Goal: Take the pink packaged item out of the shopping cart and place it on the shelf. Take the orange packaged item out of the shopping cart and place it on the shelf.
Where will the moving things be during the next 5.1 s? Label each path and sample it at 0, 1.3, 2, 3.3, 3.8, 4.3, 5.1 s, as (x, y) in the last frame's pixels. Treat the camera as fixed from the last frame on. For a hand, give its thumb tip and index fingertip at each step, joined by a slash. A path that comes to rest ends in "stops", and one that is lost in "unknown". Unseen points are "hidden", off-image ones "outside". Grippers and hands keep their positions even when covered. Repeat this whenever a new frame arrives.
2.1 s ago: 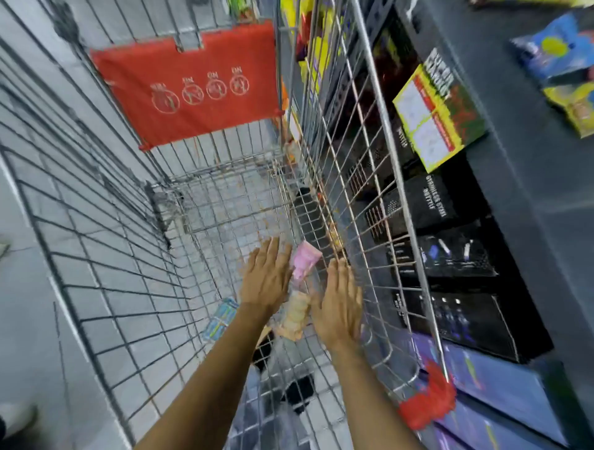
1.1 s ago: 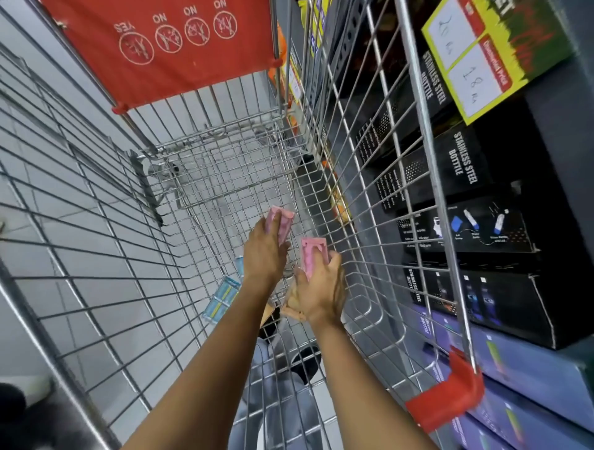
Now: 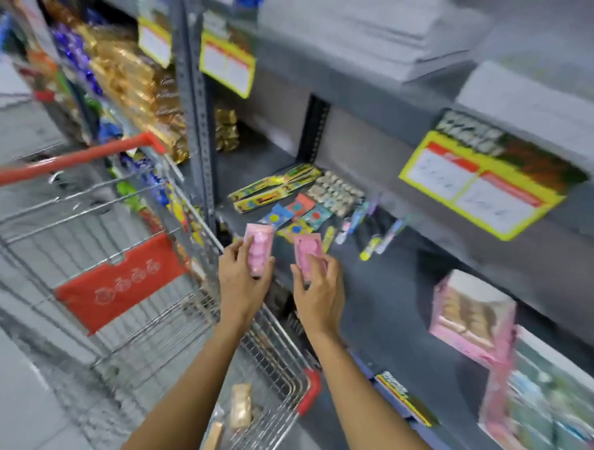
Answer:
pink packaged item: (259, 248) (468, 310) (468, 307) hidden hidden hidden hidden
pink packaged item: (308, 254) (487, 328) (488, 321) hidden hidden hidden hidden
orange packaged item: (241, 405) (241, 405) (241, 405) (237, 403) (238, 406) (244, 382) (246, 377)
orange packaged item: (214, 434) (214, 434) (214, 434) (214, 434) (214, 434) (214, 402) (201, 387)
left hand: (280, 258)/(260, 238) (460, 306)/(452, 285) (456, 329)/(449, 315) (222, 439)/(204, 414) (196, 408)/(185, 395) (214, 417)/(207, 389) (215, 394)/(188, 382)
right hand: (303, 266)/(315, 261) (503, 301)/(508, 295) (486, 324)/(488, 315) (236, 383)/(245, 365) (240, 403)/(242, 381) (238, 396)/(245, 370) (239, 392)/(251, 365)

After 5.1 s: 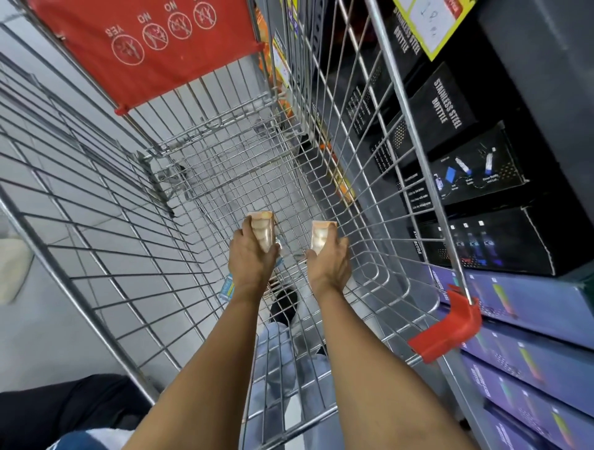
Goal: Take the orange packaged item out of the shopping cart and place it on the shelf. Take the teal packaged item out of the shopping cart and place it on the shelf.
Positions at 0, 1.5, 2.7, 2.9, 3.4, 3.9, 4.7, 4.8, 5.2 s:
orange packaged item: (321, 237) outside outside outside outside outside stops
orange packaged item: (263, 231) hidden outside outside outside outside stops
teal striped packaged item: (228, 288) (228, 288) (228, 288) (228, 288) (228, 288) (228, 288) (228, 288) (228, 288) (238, 249)
teal striped packaged item: (264, 245) (264, 245) (264, 245) (264, 245) (264, 245) (264, 245) (264, 245) (264, 245) (280, 227)

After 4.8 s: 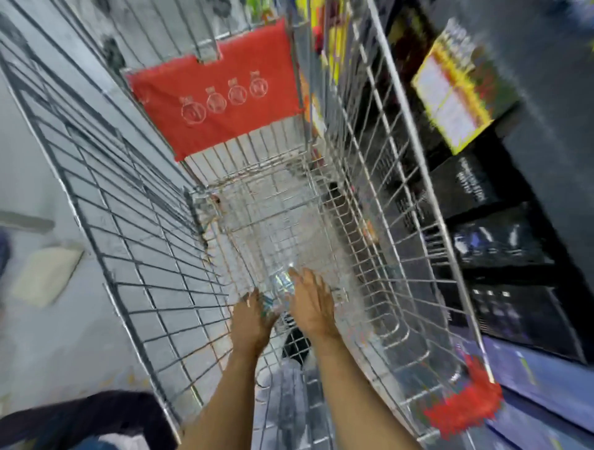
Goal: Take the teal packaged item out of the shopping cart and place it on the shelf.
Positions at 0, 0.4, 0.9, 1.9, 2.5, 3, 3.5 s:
teal striped packaged item: (265, 302) (263, 287) (272, 276) hidden hidden hidden hidden
teal striped packaged item: (284, 282) (304, 269) (313, 271) hidden hidden hidden hidden
left hand: (284, 304)/(256, 289) (275, 296)/(259, 275) (281, 293)/(255, 265) unknown
right hand: (290, 291)/(290, 264) (304, 291)/(299, 262) (309, 284)/(329, 255) unknown

